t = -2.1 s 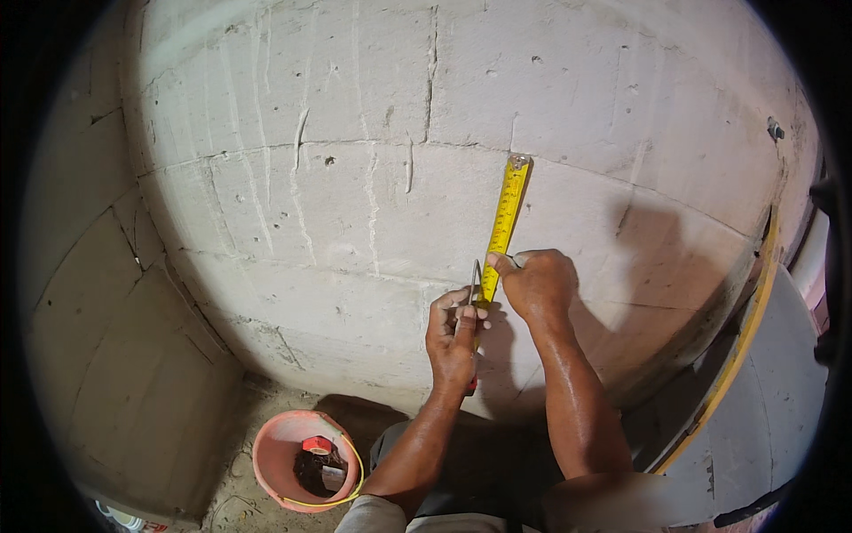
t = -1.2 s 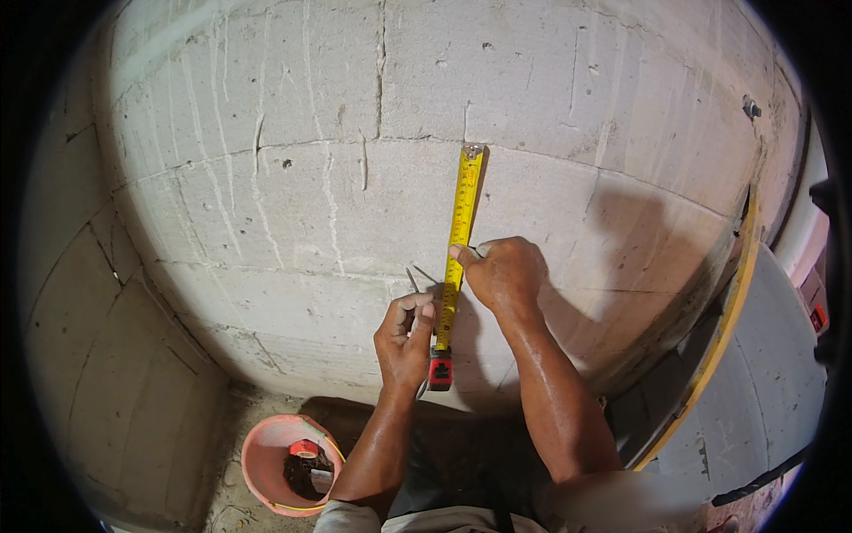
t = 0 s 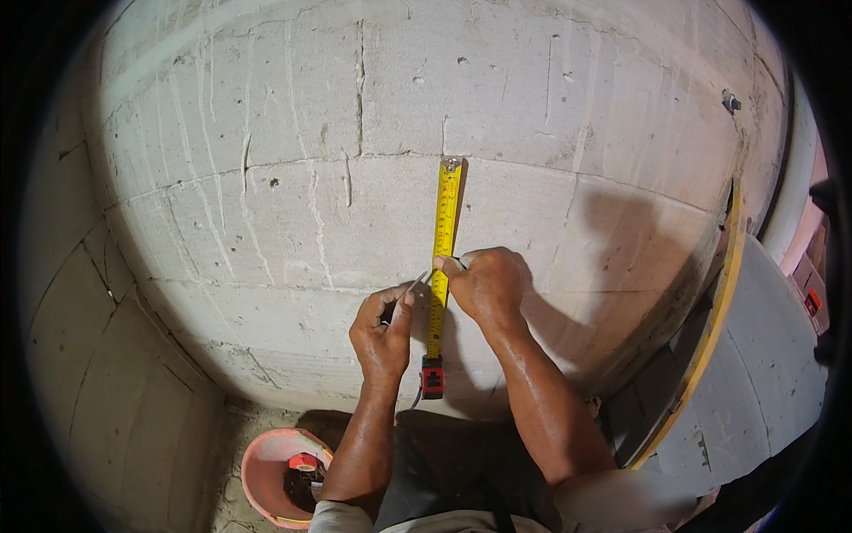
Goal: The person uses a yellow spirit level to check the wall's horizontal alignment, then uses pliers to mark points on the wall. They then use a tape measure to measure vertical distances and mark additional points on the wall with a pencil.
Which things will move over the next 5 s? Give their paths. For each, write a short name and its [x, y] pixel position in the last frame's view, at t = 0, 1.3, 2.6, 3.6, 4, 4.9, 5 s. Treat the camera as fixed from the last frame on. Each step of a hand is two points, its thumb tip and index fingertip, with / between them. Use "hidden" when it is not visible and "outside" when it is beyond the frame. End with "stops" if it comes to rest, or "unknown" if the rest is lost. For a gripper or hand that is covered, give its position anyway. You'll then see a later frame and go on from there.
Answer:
thin metal marking tool: [410, 289] [441, 216] [402, 295] [406, 299] [405, 271] [408, 252] [409, 253]
left hand: [408, 296]/[405, 296] [450, 227]/[418, 225] [401, 298]/[391, 306] [411, 301]/[398, 304] [402, 278]/[391, 285] [410, 256]/[392, 259] [411, 255]/[392, 258]
right hand: [436, 262]/[468, 284] [447, 272]/[462, 281] [441, 269]/[466, 281] [442, 268]/[468, 282] [443, 268]/[469, 277] [450, 267]/[478, 275] [452, 267]/[478, 278]

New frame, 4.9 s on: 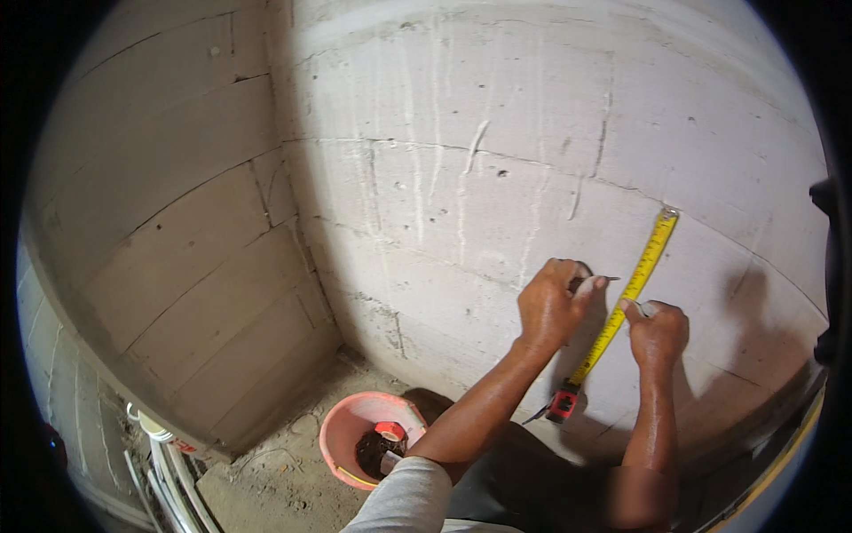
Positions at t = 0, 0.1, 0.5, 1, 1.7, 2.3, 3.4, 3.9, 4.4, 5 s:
yellow tape measure with red case: [616, 317] [617, 317] [618, 318] [623, 316] [620, 337] [614, 353] [610, 322] stops
thin metal marking tool: [598, 278] [598, 279] [598, 279] [596, 293] [550, 326] [437, 356] [533, 361] [543, 361] [537, 341] [534, 342]
left hand: [599, 283]/[581, 280] [600, 282]/[581, 279] [597, 281]/[580, 280] [600, 292]/[581, 298] [561, 316]/[546, 335] [435, 355]/[433, 373] [533, 374]/[538, 368] [537, 373]/[547, 371] [537, 346]/[535, 340] [532, 354]/[538, 351]
right hand: [623, 304]/[642, 320] [624, 305]/[642, 323] [622, 306]/[641, 321] [623, 325]/[632, 330] [629, 345]/[636, 358] [621, 348]/[633, 361] [612, 312]/[632, 333] [615, 306]/[634, 330] stops

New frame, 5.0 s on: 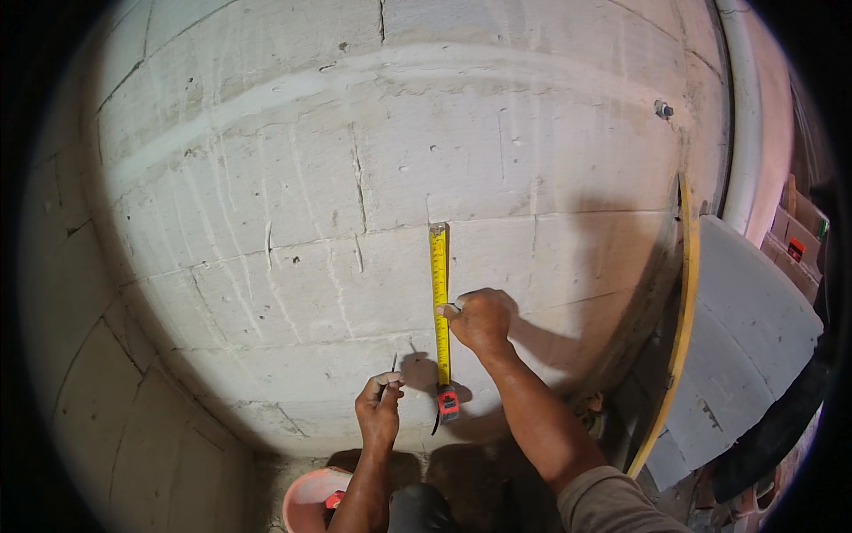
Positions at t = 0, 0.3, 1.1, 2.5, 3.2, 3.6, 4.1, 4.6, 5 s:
yellow tape measure with red case: [442, 324] [443, 323] [442, 325] [443, 316] [445, 317] [444, 299] [441, 290] stops
thin metal marking tool: [390, 372] [403, 387] [411, 384] [430, 326] [423, 332] [423, 315] [420, 302] stops
left hand: [394, 382]/[399, 377] [411, 392]/[409, 389] [409, 392]/[409, 385] [441, 331]/[435, 339] [442, 330]/[440, 336] [442, 313]/[439, 318] [438, 304]/[437, 311] stops
right hand: [439, 309]/[464, 316] [439, 310]/[465, 316] [438, 308]/[463, 314] [444, 270]/[469, 281] [442, 228]/[452, 228] [439, 196]/[452, 198] [440, 182]/[457, 191] stops

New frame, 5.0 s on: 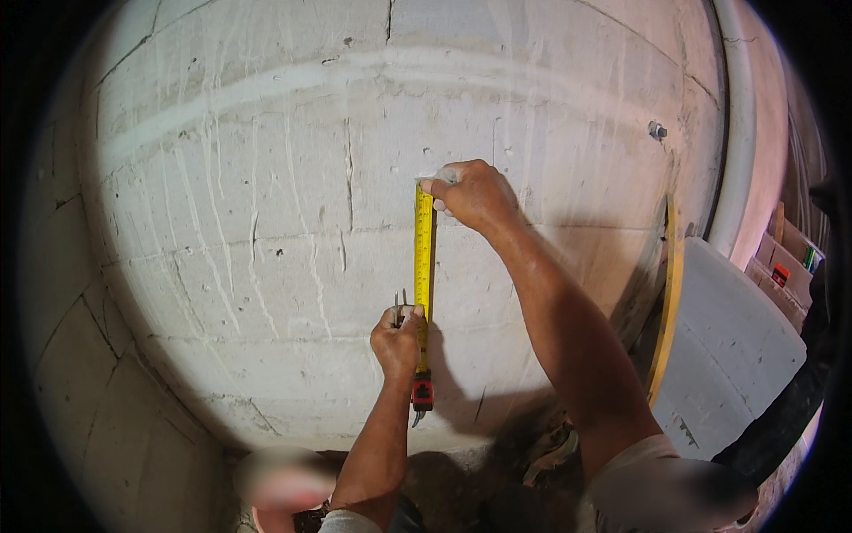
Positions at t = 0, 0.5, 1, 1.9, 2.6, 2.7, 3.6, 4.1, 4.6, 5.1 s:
thin metal marking tool: [397, 308] [401, 314] [401, 318] [405, 340] [396, 352] [397, 346] [397, 317] [396, 315] [393, 295] [395, 293]
left hand: [419, 308]/[417, 315] [419, 313]/[415, 321] [420, 316]/[416, 323] [421, 339]/[418, 343] [403, 349]/[403, 355] [403, 343]/[402, 343] [399, 321]/[395, 315] [398, 319]/[395, 312] [392, 302]/[385, 294] [400, 299]/[395, 294]

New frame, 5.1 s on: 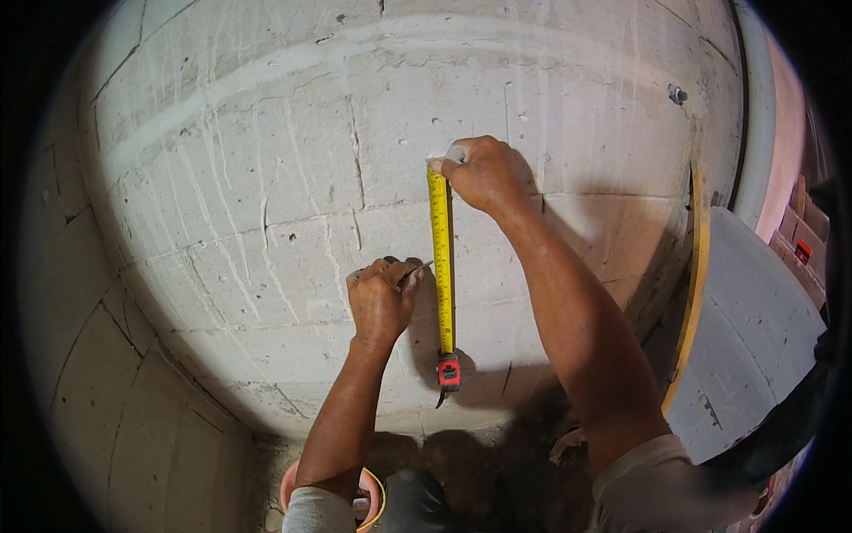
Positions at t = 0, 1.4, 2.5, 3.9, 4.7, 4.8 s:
yellow tape measure with red case: [443, 273] [443, 274] [443, 276] [445, 281] [475, 418] [479, 425]
thin metal marking tool: [414, 269] [417, 267] [294, 313] [394, 420] [465, 454] [471, 455]
left hand: [420, 275]/[414, 271] [424, 269]/[412, 272] [300, 311]/[293, 323] [399, 420]/[405, 427] [486, 453]/[486, 446] [489, 454]/[489, 446]
right hand: [435, 164]/[453, 174] [439, 166]/[458, 176] [438, 164]/[455, 175] [442, 163]/[457, 171] [476, 347]/[476, 348] [475, 350]/[474, 353]

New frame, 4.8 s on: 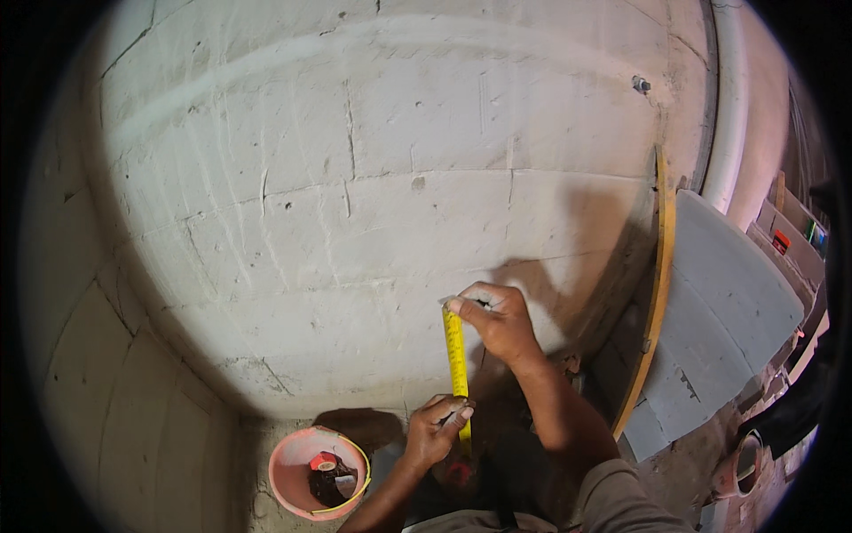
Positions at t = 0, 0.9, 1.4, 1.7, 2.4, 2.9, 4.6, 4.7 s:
yellow tape measure with red case: [459, 380] [428, 401] [417, 406] [403, 416] [373, 417] [415, 431] [436, 465] [434, 465]
thin metal marking tool: [453, 414] [430, 419] [440, 430] [431, 431] hidden hidden [438, 264] [441, 265]
left hand: [470, 412]/[469, 406] [438, 425]/[437, 411] [438, 423]/[436, 416] [423, 433]/[421, 422] [398, 438]/[397, 432] [420, 458]/[407, 444] [433, 484]/[439, 498] [432, 483]/[438, 497]
right hand: [453, 303]/[452, 308] [443, 421]/[443, 407] [437, 434]/[435, 420] [426, 435]/[426, 427] [399, 469]/[397, 467] [415, 477]/[409, 481] [427, 254]/[432, 252] [429, 260]/[433, 259]

